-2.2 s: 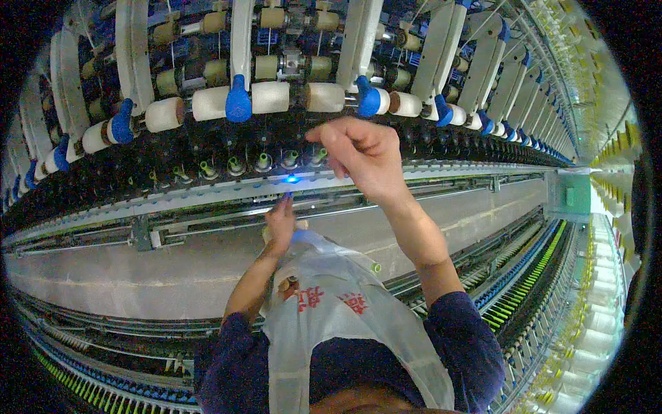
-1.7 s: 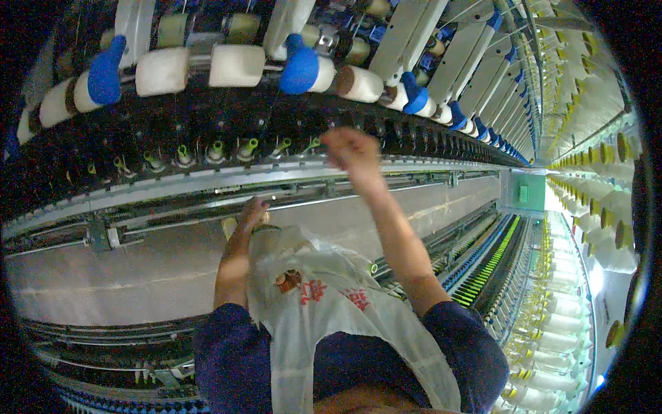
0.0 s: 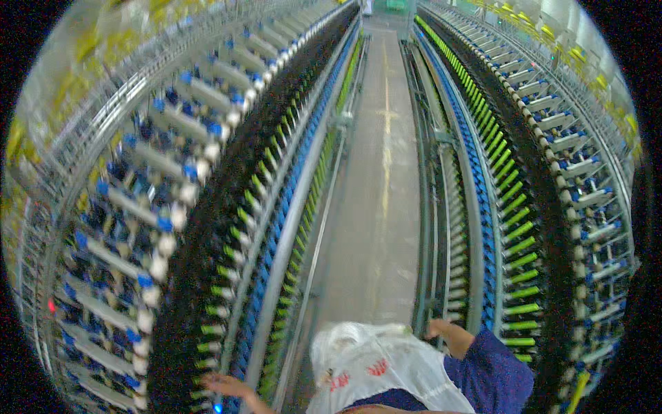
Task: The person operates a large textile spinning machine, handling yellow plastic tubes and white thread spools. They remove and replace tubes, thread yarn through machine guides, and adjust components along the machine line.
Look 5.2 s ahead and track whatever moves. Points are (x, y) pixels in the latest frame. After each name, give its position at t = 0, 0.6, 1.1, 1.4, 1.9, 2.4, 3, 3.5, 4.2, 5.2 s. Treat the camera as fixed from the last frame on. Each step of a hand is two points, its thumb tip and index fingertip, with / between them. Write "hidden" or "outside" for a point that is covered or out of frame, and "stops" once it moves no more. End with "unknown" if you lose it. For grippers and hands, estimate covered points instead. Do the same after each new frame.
left hand: (213, 376)/(201, 375) (343, 156)/(342, 154) (368, 111)/(367, 112) (356, 96)/(354, 98) (384, 52)/(384, 54) (387, 48)/(387, 49) (411, 40)/(412, 41) (407, 38)/(408, 39) (406, 35)/(407, 36) (410, 29)/(411, 30)
right hand: (448, 323)/(437, 325) (426, 261)/(428, 261) (428, 172)/(428, 174) (420, 113)/(421, 114) (418, 105)/(420, 107) (430, 39)/(432, 41) (462, 27)/(466, 24) (452, 30)/(454, 31) (442, 10)/(444, 9) (450, 18)/(453, 17)

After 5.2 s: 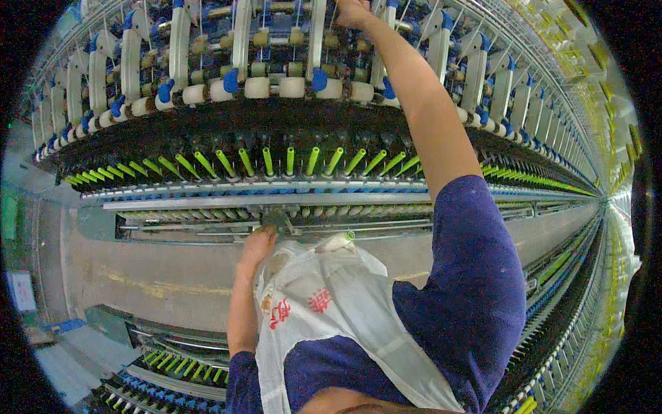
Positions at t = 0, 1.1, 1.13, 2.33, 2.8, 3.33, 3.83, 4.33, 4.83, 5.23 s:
white yarn bobbin with green tip: (336, 242) (375, 193) (374, 195) (389, 298) (380, 300) (414, 258) (401, 248) (402, 254) (403, 273) (432, 238)
left hand: (275, 238)/(272, 231) (320, 152)/(361, 176) (317, 152)/(356, 176) (309, 200)/(312, 198) (295, 187)/(302, 187) (312, 192)/(306, 181) (316, 194)/(310, 183) (298, 150)/(316, 150) (292, 163)/(303, 166) (332, 179)/(341, 182)
right hand: (341, 16)/outside (408, 183)/(407, 199) (408, 187)/(406, 203) (315, 198)/(316, 195) (318, 188)/(322, 192) (364, 196)/(367, 199) (316, 166)/(320, 156) (312, 161)/(314, 153) (341, 60)/(341, 61) (366, 119)/(363, 106)

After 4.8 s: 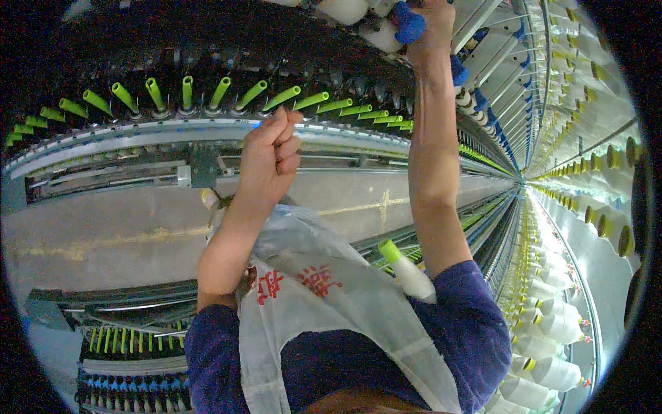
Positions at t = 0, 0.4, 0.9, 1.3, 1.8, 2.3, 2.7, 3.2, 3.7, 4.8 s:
white yarn bobbin with green tip: (409, 272) (460, 249) (449, 261) (421, 252) (423, 234) (441, 225) (430, 234) (462, 214) (479, 205) (482, 218)
left hand: (281, 112)/(296, 120) (321, 136)/(331, 142) (423, 191)/(419, 194) (408, 172)/(406, 176) (396, 163)/(395, 167) (390, 153)/(386, 150) (382, 140)/(383, 138) (391, 147)/(389, 138) (390, 144)/(386, 136) (452, 145)/(448, 145)
right hand: outside (411, 88)/(417, 73) (432, 185)/(425, 177) (389, 162)/(394, 148) (382, 155)/(384, 140) (399, 154)/(399, 148) (390, 142)/(390, 144) (435, 166)/(436, 167) (446, 151)/(452, 145) (466, 124)/(463, 122)

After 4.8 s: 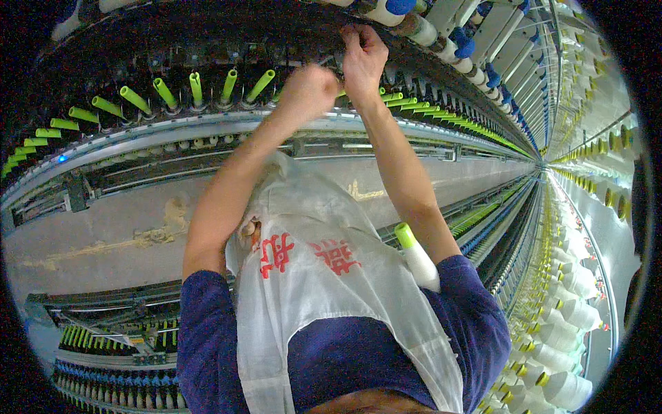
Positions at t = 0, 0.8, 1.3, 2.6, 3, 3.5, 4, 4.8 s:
white yarn bobbin with green tip: (418, 258) (415, 210) (427, 256) (427, 256) (427, 256) hidden hidden hidden
single yellow plastic tube: hidden hidden hidden (539, 151) (539, 151) (539, 148) (539, 170) (545, 160)
left hand: (329, 90)/(325, 93) (395, 202)/(404, 196) (414, 218)/(412, 213) (485, 174)/(482, 170) (522, 172)/(522, 170) (537, 147)/(540, 144) (538, 178)/(538, 175) (545, 159)/(545, 155)
right hand: (345, 33)/(343, 33) (441, 230)/(430, 222) (443, 235)/(443, 230) (480, 210)/(477, 210) (472, 216)/(470, 217) (503, 198)/(502, 199) (533, 178)/(536, 174) (546, 159)/(546, 151)

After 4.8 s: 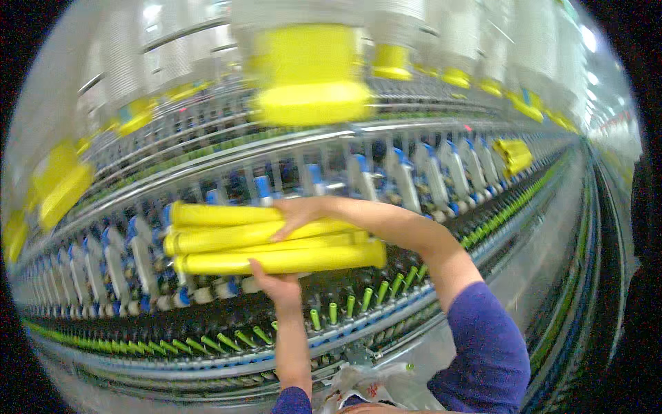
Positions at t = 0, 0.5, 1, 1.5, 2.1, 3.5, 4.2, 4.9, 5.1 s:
bunch of yellow plastic tubes: (269, 233) (467, 307) (548, 282) (556, 235) (580, 210) hidden hidden hidden hidden
left hand: (249, 264)/(258, 242) (466, 292)/(465, 271) (549, 270)/(550, 279) (557, 229)/(560, 233) (591, 207)/(590, 209) unknown
right hand: (275, 245)/(272, 216) (444, 349)/(443, 322) (559, 226)/(558, 220) (515, 145)/(511, 128) (527, 162)/(524, 142) outside unknown

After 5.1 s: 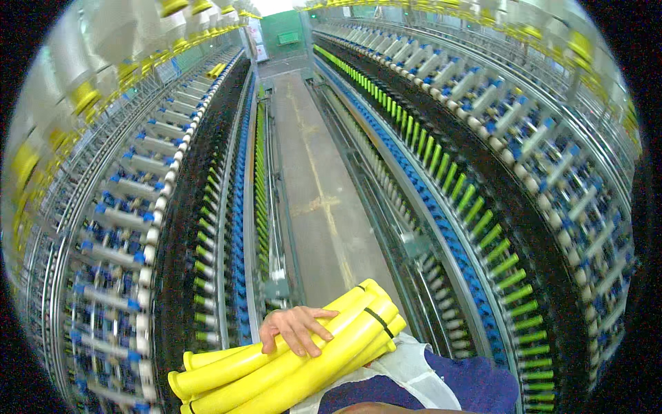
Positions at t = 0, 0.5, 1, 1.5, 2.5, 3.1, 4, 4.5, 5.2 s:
bunch of yellow plastic tubes: (290, 354) (260, 139) (255, 81) (256, 66) (253, 43) (262, 36) stops
pair of yellow plastic tubes: (216, 70) (216, 70) (216, 70) (206, 73) (250, 46) hidden hidden hidden hidden
left hand: (263, 349)/(301, 356) (243, 142)/(262, 135) (245, 82)/(257, 80) (243, 71)/(251, 66) (249, 44)/(256, 42) (257, 35)/(262, 35) stops
right hand: (448, 362)/(451, 361) (349, 143)/(350, 142) (338, 116)/(343, 115) (208, 74)/(201, 70) (255, 38)/(250, 37) (276, 35)/(275, 39) (264, 32)/(263, 31) stops

